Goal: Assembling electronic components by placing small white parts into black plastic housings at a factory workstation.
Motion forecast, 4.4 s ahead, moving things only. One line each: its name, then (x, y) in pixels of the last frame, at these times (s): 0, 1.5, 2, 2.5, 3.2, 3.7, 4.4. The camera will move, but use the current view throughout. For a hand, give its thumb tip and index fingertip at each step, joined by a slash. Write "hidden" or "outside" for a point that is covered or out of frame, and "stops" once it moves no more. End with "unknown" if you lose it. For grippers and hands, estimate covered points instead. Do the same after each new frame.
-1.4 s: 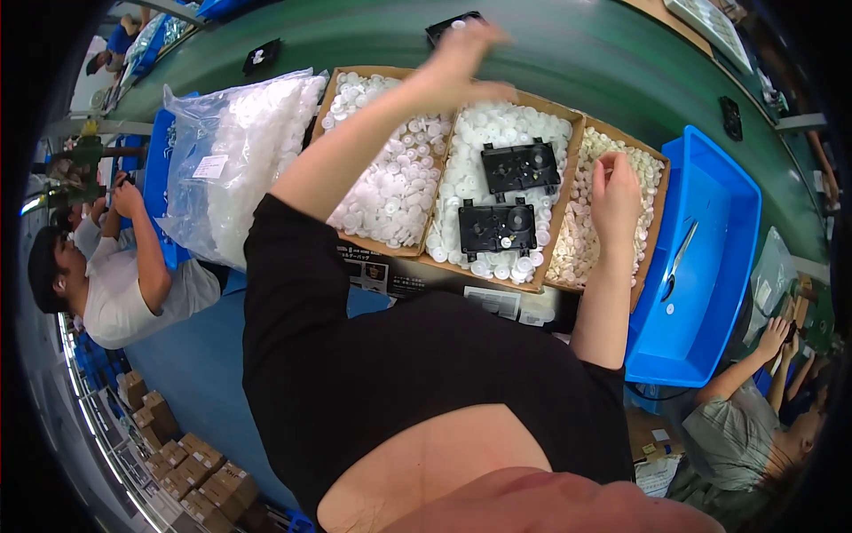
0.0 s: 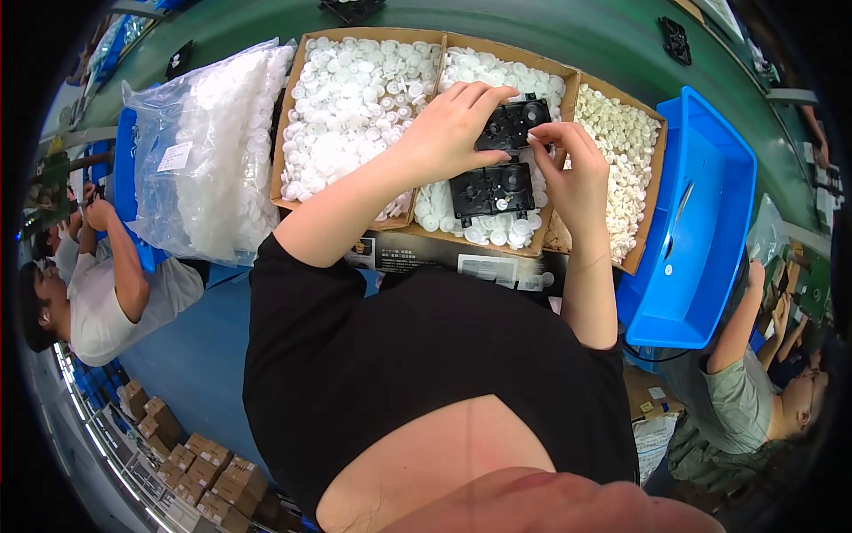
black plastic housing: (513, 124) (497, 116) (497, 116) (500, 120) (497, 118) (499, 117) (503, 115)
small cream gear: (531, 137) (510, 130) hidden hidden hidden hidden hidden
white plastic gear: hidden (537, 126) (504, 123) stops
white plastic gear: hidden (419, 90) (413, 99) (478, 99) (517, 109) (505, 116) (512, 113)
left hand: (501, 152)/(519, 92) (410, 100)/(418, 88) (403, 100)/(407, 91) (481, 110)/(487, 94) (483, 144)/(499, 89) unknown
right hand: (538, 147)/(536, 136) (540, 138)/(543, 124) (515, 131)/(510, 119) (541, 138)/(541, 127) (521, 112)/(525, 111) (515, 110)/(522, 110) (533, 105)/(540, 94)

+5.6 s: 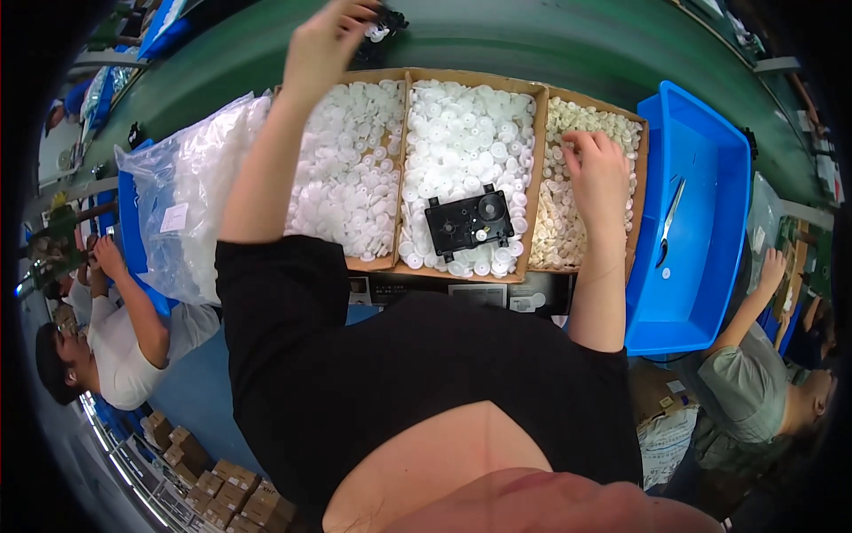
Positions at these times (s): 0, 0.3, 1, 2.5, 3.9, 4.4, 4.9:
black plastic housing: (382, 23) (141, 142) stops
left hand: (377, 37)/(373, 8) (435, 159)/(454, 153) (440, 172)/(448, 163) (449, 166)/(455, 163) unknown
right hand: (570, 150)/(572, 142) (574, 148)/(576, 140) (566, 147)/(567, 143) (498, 163)/(493, 155) (502, 156)/(491, 140) (506, 154)/(498, 139) (500, 155)/(497, 145)

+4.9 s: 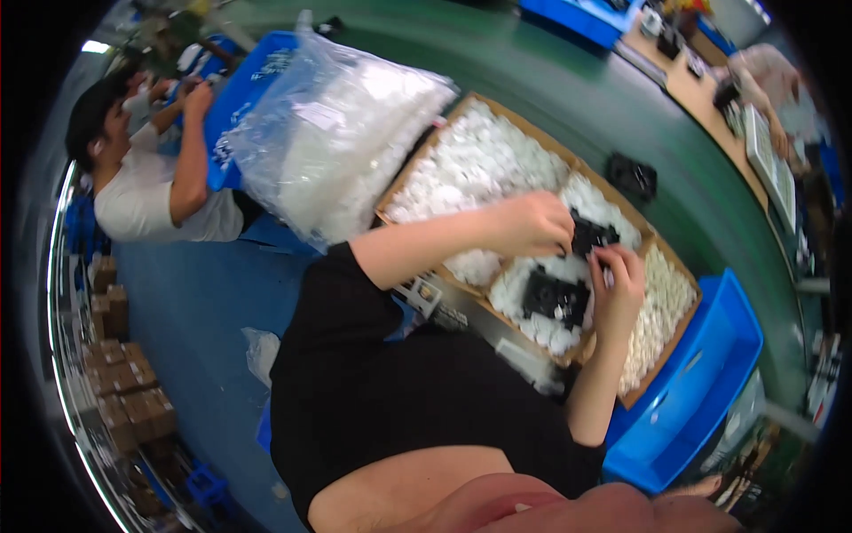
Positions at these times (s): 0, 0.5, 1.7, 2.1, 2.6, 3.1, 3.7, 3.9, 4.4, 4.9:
black plastic housing: (631, 177) (600, 145) (555, 231) (557, 229) (557, 229) (501, 134) (493, 139) stops
small cream gear: hidden hidden (569, 244) (569, 244) (569, 245) (508, 144) stops
white plastic gear: hidden hidden hidden hidden hidden hidden hidden (562, 184) (598, 228) (588, 238)
left hand: (558, 242)/(565, 244) (588, 154)/(586, 128) (539, 240)/(566, 208) (542, 241)/(567, 208) (541, 240)/(567, 207) (493, 151)/(484, 118) (535, 178)/(547, 170) (553, 192)/(561, 183) (594, 233)/(599, 224) (585, 240)/(590, 231)
right hand: (596, 261)/(600, 252) (644, 273)/(647, 265) (571, 248)/(575, 245) (573, 248)/(576, 247) (575, 245)/(579, 242) (585, 184)/(584, 178) (606, 247)/(609, 242) (593, 250)/(596, 245) (610, 256)/(615, 248) (629, 259)/(633, 252)

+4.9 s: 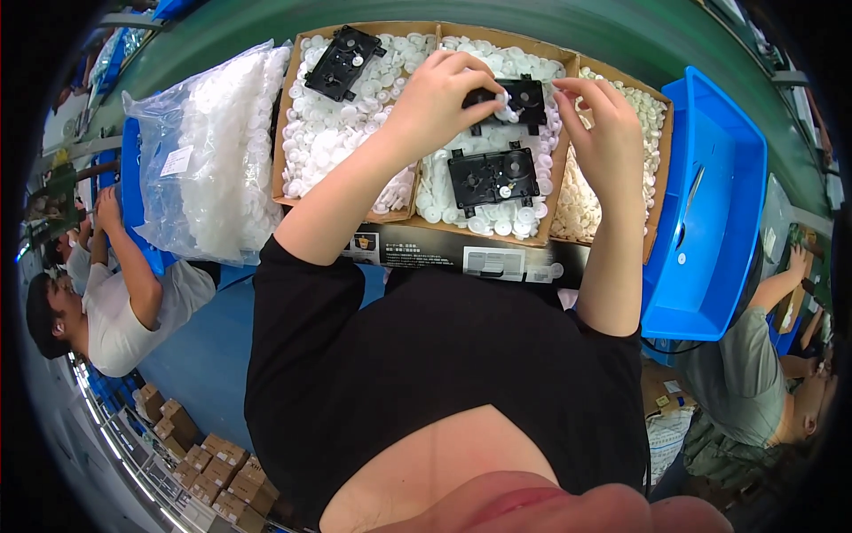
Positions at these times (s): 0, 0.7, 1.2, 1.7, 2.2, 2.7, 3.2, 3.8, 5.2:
black plastic housing: (506, 103) (511, 109) (511, 109) (511, 94) outside (181, 71) stops
white plastic gear: (507, 113) (513, 120) (520, 111) (527, 102) hidden hidden hidden hidden hidden
white plastic gear: (502, 99) (506, 103) (515, 95) (525, 86) hidden hidden hidden hidden hidden
white plastic gear: hidden hidden hidden hidden hidden hidden (564, 89) (506, 174) (504, 182)
left hand: (499, 103)/(500, 91) (498, 107)/(510, 100) (511, 117)/(524, 108) (512, 104)/(522, 51) outside (455, 146)/(460, 133) (425, 160)/(424, 140) (486, 200)/(489, 147) (404, 91)/(401, 84)
right hand: (559, 99)/(560, 89) (557, 113)/(553, 101) (558, 110)/(553, 99) (567, 88)/(564, 80) (557, 85)/(559, 82) (557, 74)/(558, 68) (576, 96)/(573, 84) (516, 191)/(513, 174) (544, 167)/(539, 158)

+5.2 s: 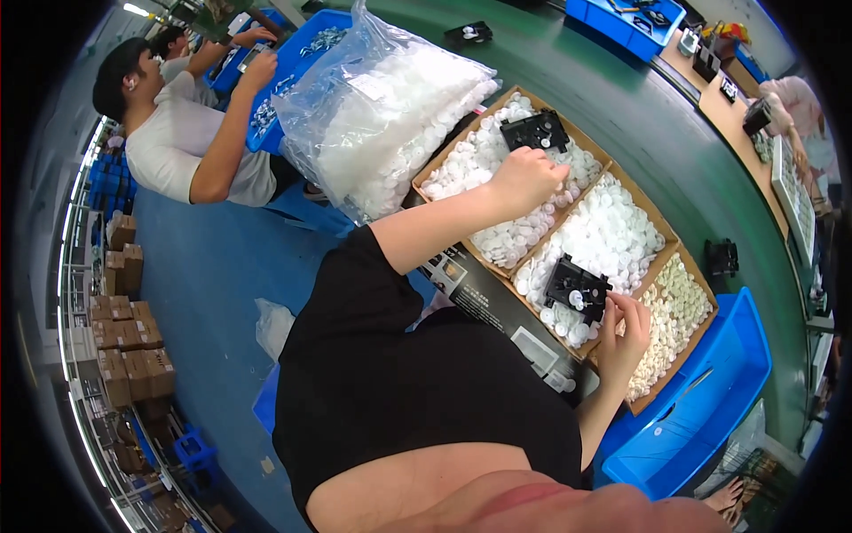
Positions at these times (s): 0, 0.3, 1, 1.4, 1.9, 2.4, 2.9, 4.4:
black plastic housing: (578, 289) (577, 292) (586, 295) (586, 292) (584, 292) (583, 292) (586, 289) (527, 54)
black plastic housing: (720, 257) (720, 257) (720, 257) (720, 257) hidden hidden hidden (582, 114)
left hand: (551, 184)/(554, 179) (551, 189)/(559, 179) (577, 292)/(601, 284) (574, 285)/(598, 278) (579, 285)/(599, 279) (571, 286)/(588, 288) (575, 290)/(611, 268) (590, 129)/(597, 98)

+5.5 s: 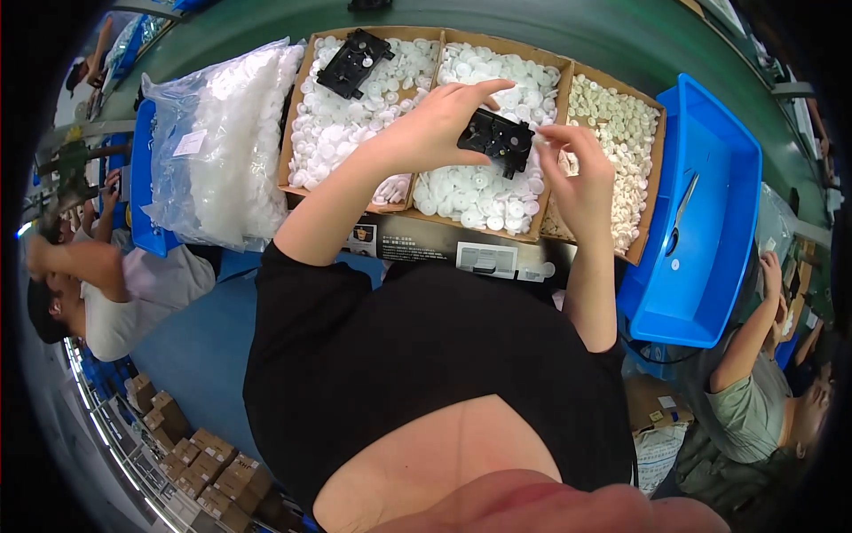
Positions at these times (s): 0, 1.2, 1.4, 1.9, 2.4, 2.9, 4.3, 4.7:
small cream gear: (538, 135) (496, 151) (496, 151) (496, 151) hidden hidden hidden hidden
white plastic gear: hidden hidden hidden (544, 104) (498, 139) (490, 145) hidden (489, 152)
white plastic gear: hidden hidden hidden (448, 78) (476, 107) (485, 109) (500, 138) (494, 137)
left hand: (479, 156)/(515, 88) (414, 94)/(412, 74) (410, 85)/(409, 73) (446, 88)/(452, 76) (470, 113)/(477, 105) (478, 114)/(487, 106) (492, 141)/(504, 136) (490, 142)/(497, 134)
right hand: (543, 150)/(544, 135) (534, 113)/(535, 106) (533, 111)/(534, 102) (543, 118)/(543, 111) (503, 151)/(503, 144) (499, 157)/(495, 151) (561, 156)/(559, 141) (561, 154)/(559, 139)

